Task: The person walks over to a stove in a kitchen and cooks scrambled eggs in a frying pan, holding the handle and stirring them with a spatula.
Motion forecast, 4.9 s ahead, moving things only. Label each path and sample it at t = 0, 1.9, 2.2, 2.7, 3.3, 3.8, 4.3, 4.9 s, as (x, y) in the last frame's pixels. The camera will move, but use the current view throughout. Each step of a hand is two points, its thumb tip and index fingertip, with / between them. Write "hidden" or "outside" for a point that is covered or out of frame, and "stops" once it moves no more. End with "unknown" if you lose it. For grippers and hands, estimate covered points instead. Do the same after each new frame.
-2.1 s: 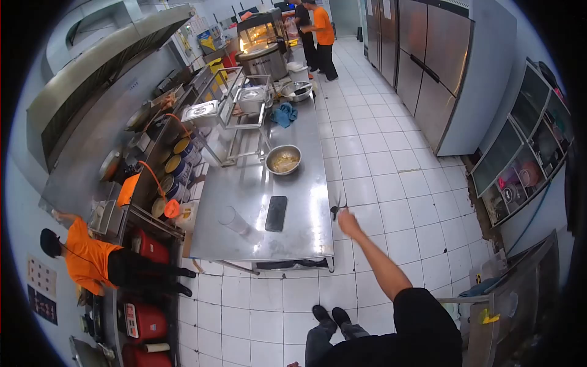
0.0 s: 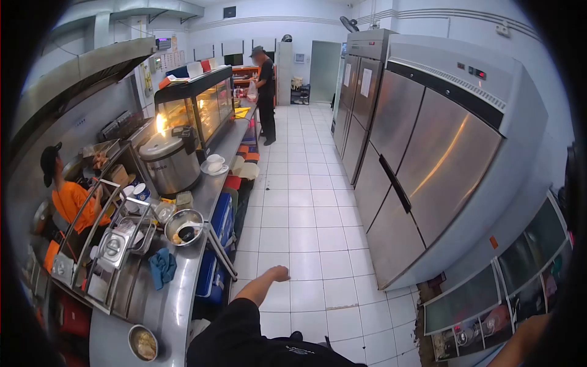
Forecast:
black-handled scissors: hidden hidden (322, 164) (295, 93) (277, 104) (279, 105) (281, 93) hidden

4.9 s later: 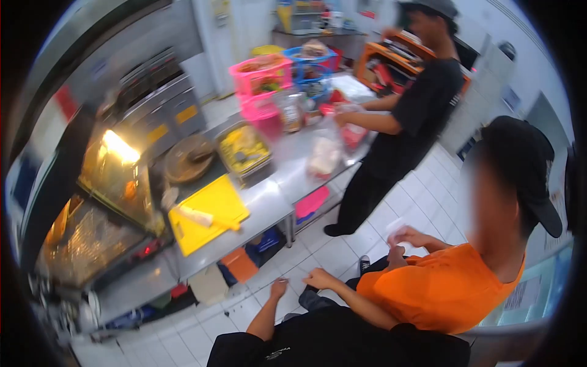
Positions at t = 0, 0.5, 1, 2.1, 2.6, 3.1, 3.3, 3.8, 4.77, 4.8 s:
yellow-handled kitchen knife: (205, 219) (205, 219) (205, 219) (205, 219) (218, 213) (281, 171) (241, 192) (210, 214) stops
left hand: (290, 282)/(287, 281) outside outside (122, 345)/(125, 344) (176, 337)/(175, 333) (174, 319)/(172, 315) (180, 315)/(178, 312) (188, 334)/(187, 334) (199, 327)/(197, 326) (198, 327)/(197, 327)
right hand: (304, 282)/(313, 282) (309, 320)/(314, 317) (204, 319)/(208, 314) (212, 252)/(216, 260) (249, 201)/(246, 201) (326, 175)/(318, 181) (279, 173)/(275, 181) (228, 213)/(228, 218) (238, 235)/(243, 239) (238, 235)/(244, 239)

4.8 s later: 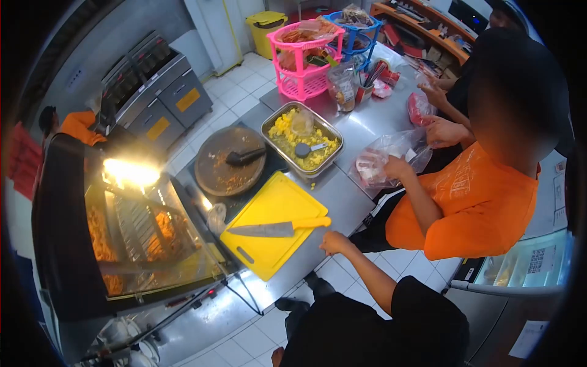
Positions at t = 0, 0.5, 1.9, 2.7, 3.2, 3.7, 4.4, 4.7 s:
left hand: (283, 347)/(281, 345) (273, 352)/(274, 352) (220, 324)/(210, 327) (221, 311)/(211, 322) (216, 323)/(210, 338) (213, 333)/(211, 344) (295, 341)/(293, 339) (338, 321)/(331, 320)
right hand: (321, 247)/(328, 250) (322, 245)/(329, 249) (393, 295)/(393, 291) (388, 284)/(389, 284) (380, 292)/(381, 292) (372, 294)/(371, 283) unknown

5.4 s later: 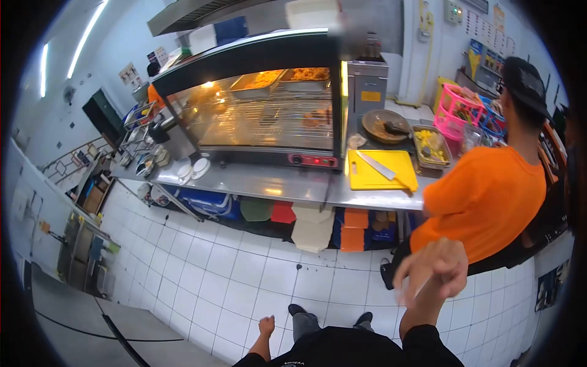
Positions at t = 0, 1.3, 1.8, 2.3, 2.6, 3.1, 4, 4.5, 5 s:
left hand: (274, 316)/(273, 322) (169, 272)/(170, 276) (125, 236)/(127, 239) (121, 236)/(121, 240) (105, 218)/(106, 219) (99, 183)/(100, 184) (113, 155)/(113, 157) (121, 151)/(120, 153) (133, 126)/(136, 124)
right hand: (438, 276)/(414, 254) (142, 207)/(141, 208) (171, 206)/(174, 206) (108, 184)/(108, 184) (108, 184)/(109, 186) (90, 159)/(90, 163) (123, 165)/(124, 166) (132, 125)/(133, 126) (143, 99)/(144, 99)

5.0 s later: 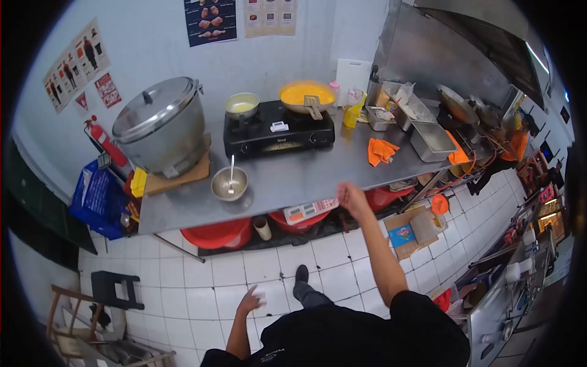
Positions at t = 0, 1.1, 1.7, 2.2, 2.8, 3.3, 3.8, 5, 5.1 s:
grey slotted spatula: (314, 106) (323, 99) (314, 96) (316, 91) (306, 93) (326, 88) (330, 97) (315, 98) (315, 92)
left hand: (260, 301)/(258, 288) (310, 105)/(314, 107) stops
right hand: (346, 183)/(341, 184) (326, 93)/(325, 91) (315, 93)/(314, 91) (324, 77)/(325, 79) (306, 89)/(308, 89) (335, 75)/(334, 77) (334, 95)/(334, 93) (319, 95)/(317, 93) (321, 88)/(319, 87)

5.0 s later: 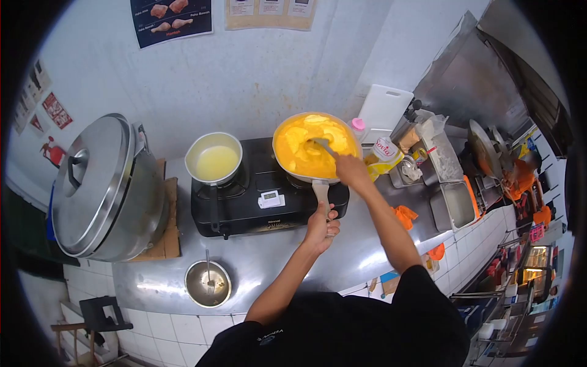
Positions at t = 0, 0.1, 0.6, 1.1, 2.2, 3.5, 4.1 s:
grey slotted spatula: (329, 150) (331, 138) (352, 122) (313, 118) (330, 161) (354, 133) (352, 136)
right hand: (341, 163)/(337, 155) (345, 148)/(341, 141) (370, 125)/(366, 124) (335, 113)/(328, 112) (348, 175)/(344, 167) (370, 139)/(366, 138) (366, 149)/(366, 147)

